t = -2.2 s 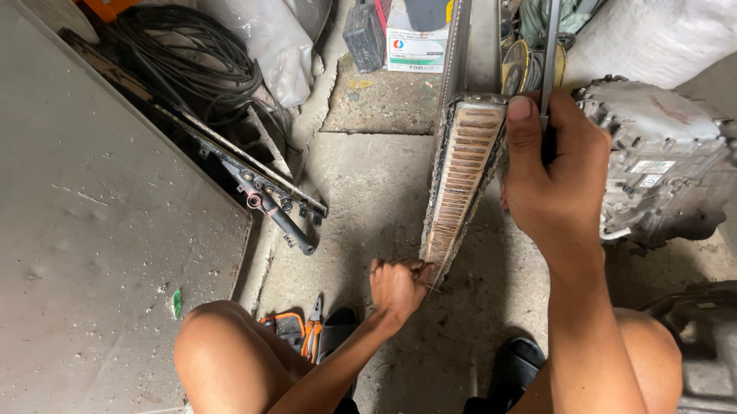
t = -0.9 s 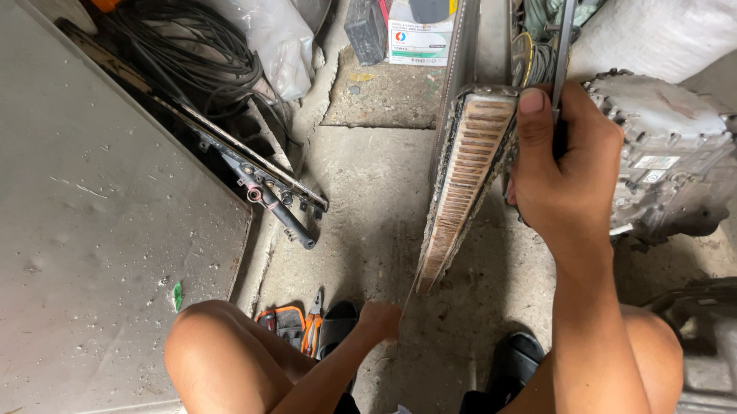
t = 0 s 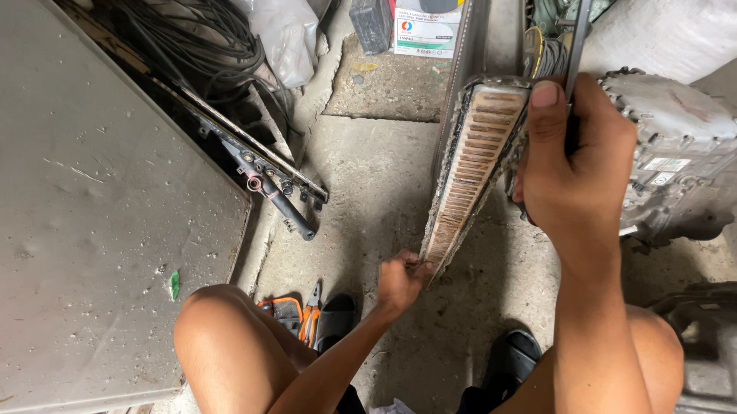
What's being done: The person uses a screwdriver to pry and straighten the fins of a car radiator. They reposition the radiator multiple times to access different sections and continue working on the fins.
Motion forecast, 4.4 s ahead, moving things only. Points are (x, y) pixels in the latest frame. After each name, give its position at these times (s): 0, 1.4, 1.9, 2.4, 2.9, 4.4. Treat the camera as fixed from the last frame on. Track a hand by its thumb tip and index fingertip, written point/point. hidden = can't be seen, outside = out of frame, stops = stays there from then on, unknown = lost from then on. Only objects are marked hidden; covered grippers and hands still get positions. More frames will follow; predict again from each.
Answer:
left hand: (427, 263)/(419, 260) (431, 271)/(411, 266) (416, 268)/(413, 263) (384, 361)/(384, 346) (434, 267)/(429, 269) (408, 245)/(411, 247)

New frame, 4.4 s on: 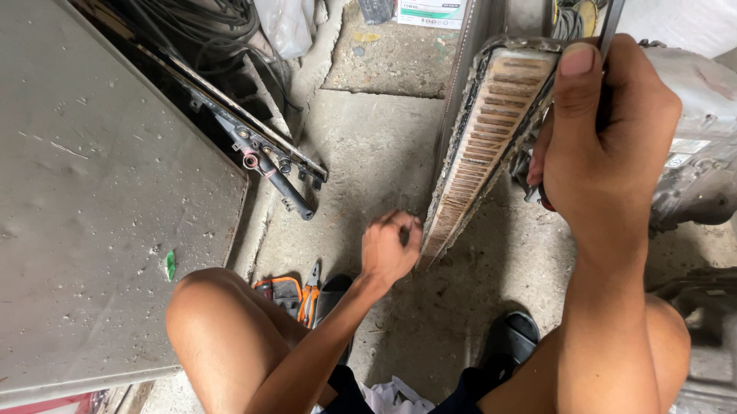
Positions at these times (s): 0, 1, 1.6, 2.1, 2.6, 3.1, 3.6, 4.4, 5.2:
left hand: (410, 227)/(413, 229) (438, 197)/(424, 192) (433, 197)/(425, 202) (444, 188)/(433, 185) (433, 194)/(427, 196) (443, 182)/(432, 170) (434, 179)/(420, 173) (445, 174)/(431, 164) (443, 170)/(437, 166)

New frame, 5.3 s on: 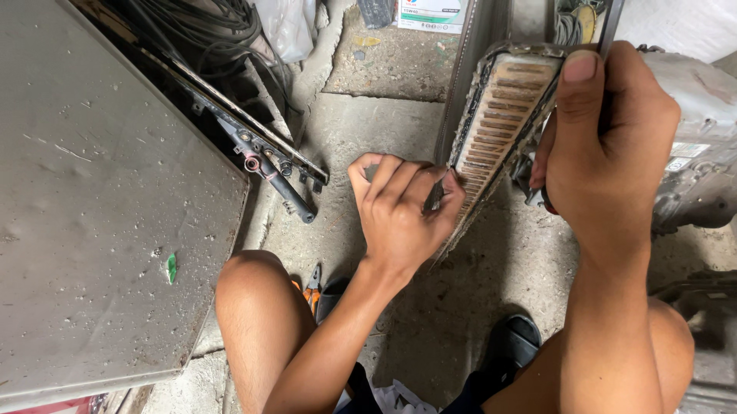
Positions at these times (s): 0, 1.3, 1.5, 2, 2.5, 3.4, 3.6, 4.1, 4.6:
left hand: (447, 176)/(442, 173) (438, 182)/(437, 181) (457, 157)/(440, 146) (446, 161)/(442, 168) (446, 180)/(440, 173) (448, 169)/(443, 160) (440, 176)/(440, 172) (457, 142)/(447, 141) (450, 159)/(449, 155)

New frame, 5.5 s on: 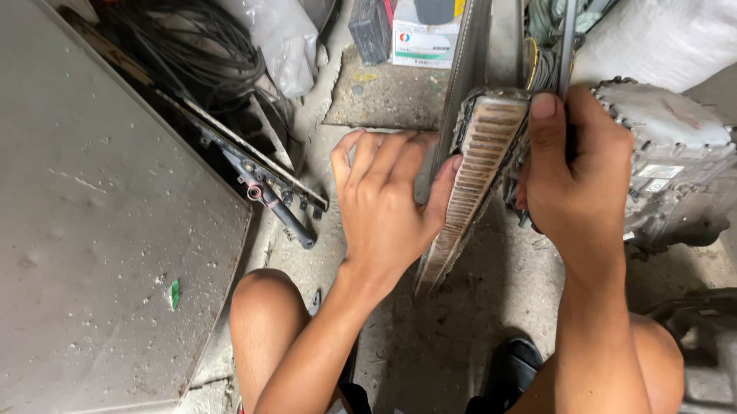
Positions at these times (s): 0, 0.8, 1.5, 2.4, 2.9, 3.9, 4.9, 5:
car radiator core: (476, 159) (483, 154) (484, 155) (478, 158) (479, 156) (479, 159) (480, 178) (483, 181)
left hand: (446, 158)/(430, 150) (455, 185)/(446, 192) (455, 156)/(445, 169) (450, 132)/(448, 128) (432, 107)/(425, 114) (458, 123)/(437, 121) (478, 124)/(484, 102) (471, 116)/(470, 98)

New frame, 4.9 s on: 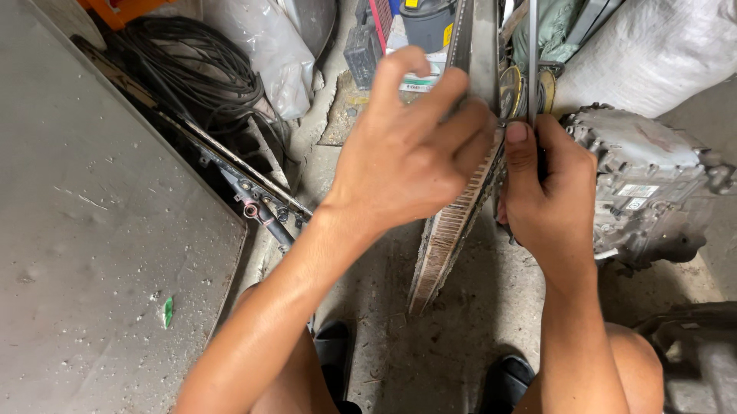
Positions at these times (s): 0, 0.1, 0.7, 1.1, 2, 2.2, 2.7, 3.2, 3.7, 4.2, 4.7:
car radiator core: (466, 198) (469, 200) (471, 178) (468, 182) (458, 183) (463, 179) (451, 183) (456, 183) (448, 179) (444, 177) (451, 184)
screwdriver with black and red handle: (532, 117) (534, 117) (548, 116) (545, 119) (534, 140) (544, 134) (519, 289) (497, 274) (470, 275) (455, 283) (489, 274)
left hand: (463, 149)/(467, 130) (457, 142)/(455, 127) (407, 100)/(397, 92) (445, 143)/(458, 119) (469, 86)/(465, 100) (475, 107)/(493, 112) (484, 107)/(518, 131) (481, 106)/(514, 138) (458, 110)/(491, 138) (453, 123)/(486, 143) (473, 119)/(502, 146)
right hand: (512, 123)/(511, 160) (512, 123)/(512, 162) (525, 124)/(521, 158) (532, 129)/(510, 150) (499, 158)/(500, 160) (545, 141)/(513, 144) (506, 300)/(527, 265) (488, 285)/(502, 256) (463, 292)/(475, 269) (452, 294)/(459, 269) (488, 287)/(478, 267)

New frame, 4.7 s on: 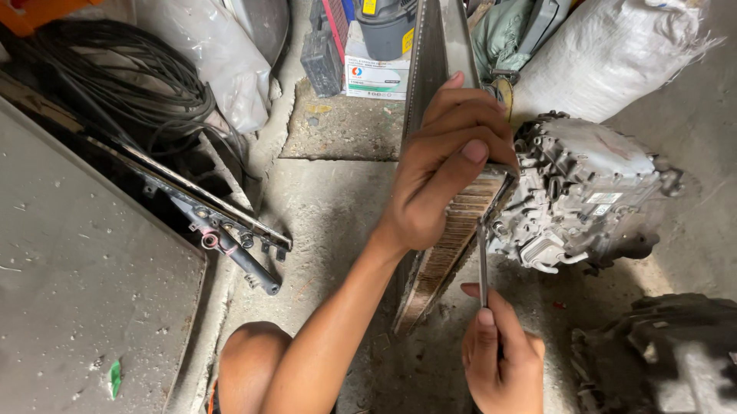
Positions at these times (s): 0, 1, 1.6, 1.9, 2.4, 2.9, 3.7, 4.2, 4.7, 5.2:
car radiator core: (455, 221) (452, 226) (458, 230) (457, 233) (457, 227) (458, 228) (457, 236) (456, 240) (456, 242) (453, 246)
screwdriver with black and red handle: (484, 299) (474, 320) (525, 257) (515, 254) (520, 254) (483, 298) (471, 303) (484, 288) (481, 292) (495, 286)
left hand: (480, 153)/(504, 176) (490, 141)/(515, 161) (490, 140)/(514, 157) (493, 147)/(517, 161) (488, 141)/(511, 166) (490, 138)/(518, 159) (495, 146)/(520, 164) (497, 149)/(523, 168) (495, 148)/(521, 167) (491, 150)/(515, 167)
right hand: (484, 313)/(471, 291) (472, 329)/(460, 311) (522, 288)/(538, 239) (507, 287)/(520, 241) (512, 297)/(526, 253) (483, 331)/(487, 288) (475, 338)/(480, 297) (491, 340)/(493, 287) (483, 339)/(489, 289) (496, 328)/(505, 287)

